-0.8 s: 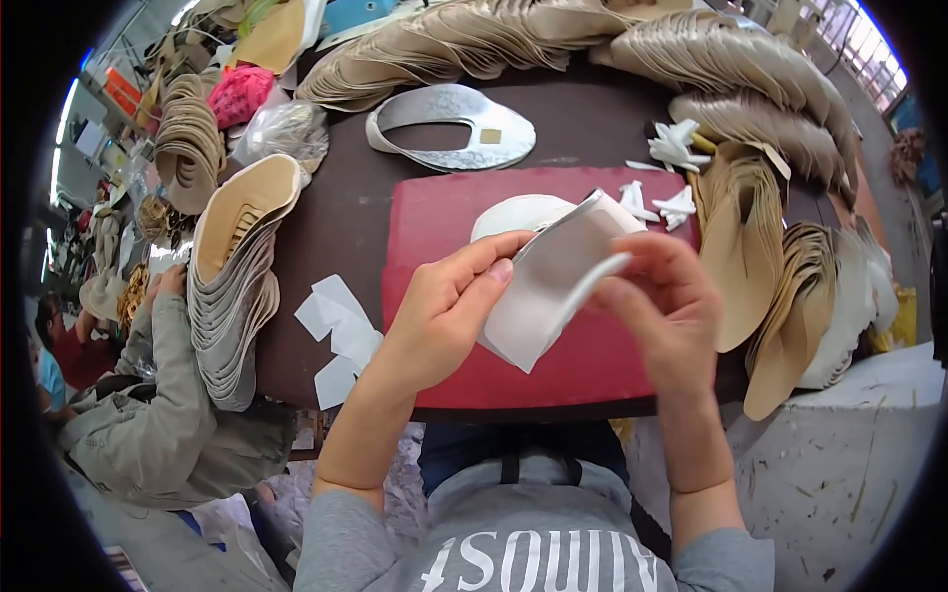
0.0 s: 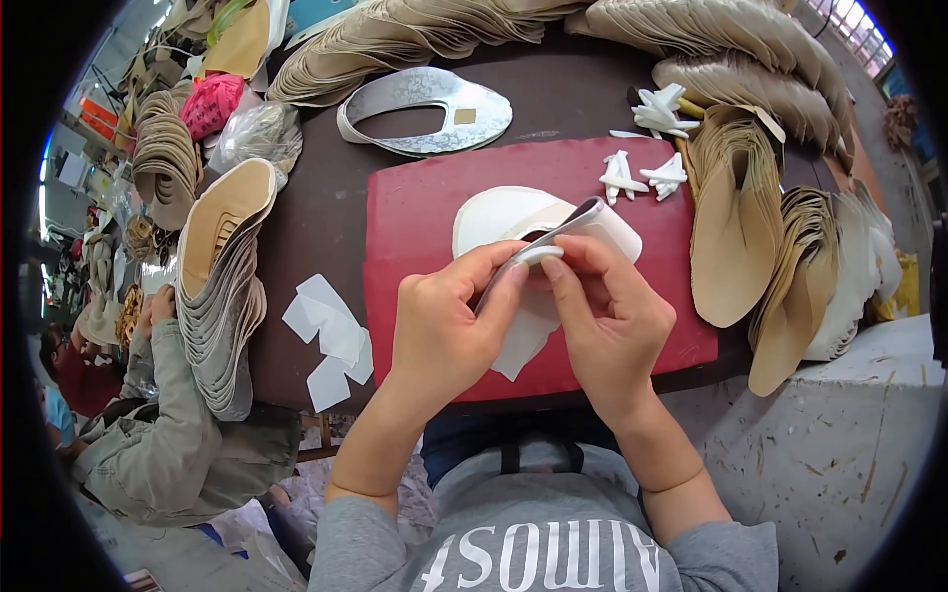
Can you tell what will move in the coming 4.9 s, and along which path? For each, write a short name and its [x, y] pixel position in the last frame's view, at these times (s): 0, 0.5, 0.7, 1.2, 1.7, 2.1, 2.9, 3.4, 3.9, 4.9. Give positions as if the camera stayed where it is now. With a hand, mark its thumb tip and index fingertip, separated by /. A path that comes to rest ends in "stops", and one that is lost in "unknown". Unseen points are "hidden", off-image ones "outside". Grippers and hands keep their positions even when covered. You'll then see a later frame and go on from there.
white patterned shoe upper: [536, 259] [530, 271] [540, 264] [544, 296] [488, 387] [556, 294] [527, 215] [527, 215] [527, 215] [492, 270]
white foam strip: [536, 255] [549, 260] [552, 259] [570, 285] [570, 456] hidden hidden hidden hidden hidden
tan shoe lining: [735, 237] [735, 237] [735, 237] [735, 237] [735, 237] [735, 237] [716, 287] [536, 328] stops
left hand: [510, 279]/[519, 250] [524, 291]/[528, 258] [513, 297]/[509, 261] [478, 425]/[476, 408] [514, 496]/[552, 411] [521, 186]/[537, 140] [714, 285]/[696, 270] [495, 362]/[479, 333] [485, 361]/[468, 341] [573, 419]/[579, 382]
right hand: [549, 269]/[561, 240] [596, 249]/[604, 220] [599, 257]/[598, 234] [582, 320]/[581, 293] [617, 410]/[603, 374] [657, 387]/[657, 375] [786, 317]/[793, 312] [601, 358]/[607, 323] [582, 358]/[588, 333] [616, 328]/[612, 309]

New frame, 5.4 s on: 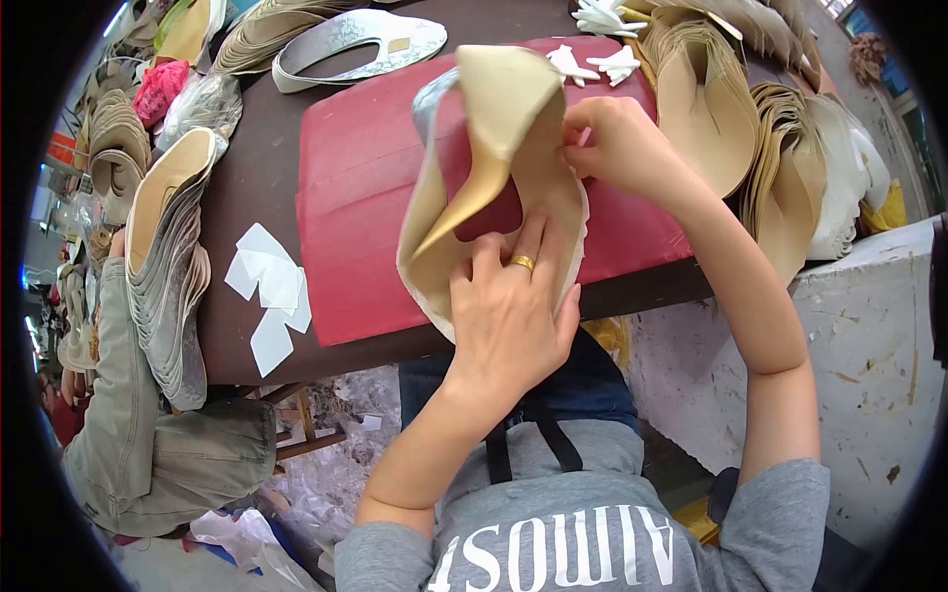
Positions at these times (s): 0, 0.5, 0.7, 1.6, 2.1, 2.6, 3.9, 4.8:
white patterned shoe upper: [427, 200] [435, 189] [436, 191] [342, 175] [520, 170] [519, 161] [613, 105] [607, 88]
tan shoe lining: [496, 200] [486, 219] [486, 215] [462, 158] [564, 107] [564, 100] [638, 150] [675, 137]
left hand: [565, 280]/[548, 219] [569, 288]/[563, 235] [574, 238]/[563, 193] [572, 212]/[565, 182] [602, 182]/[584, 153] [610, 166]/[606, 147] [620, 162]/[618, 137] [577, 163]/[577, 152]
right hand: [580, 161]/[569, 152] [591, 159]/[585, 151] [585, 152]/[578, 143] [594, 143]/[594, 139] [628, 129]/[637, 121] [623, 121]/[641, 116] [666, 145]/[678, 152] [707, 172]/[707, 157]

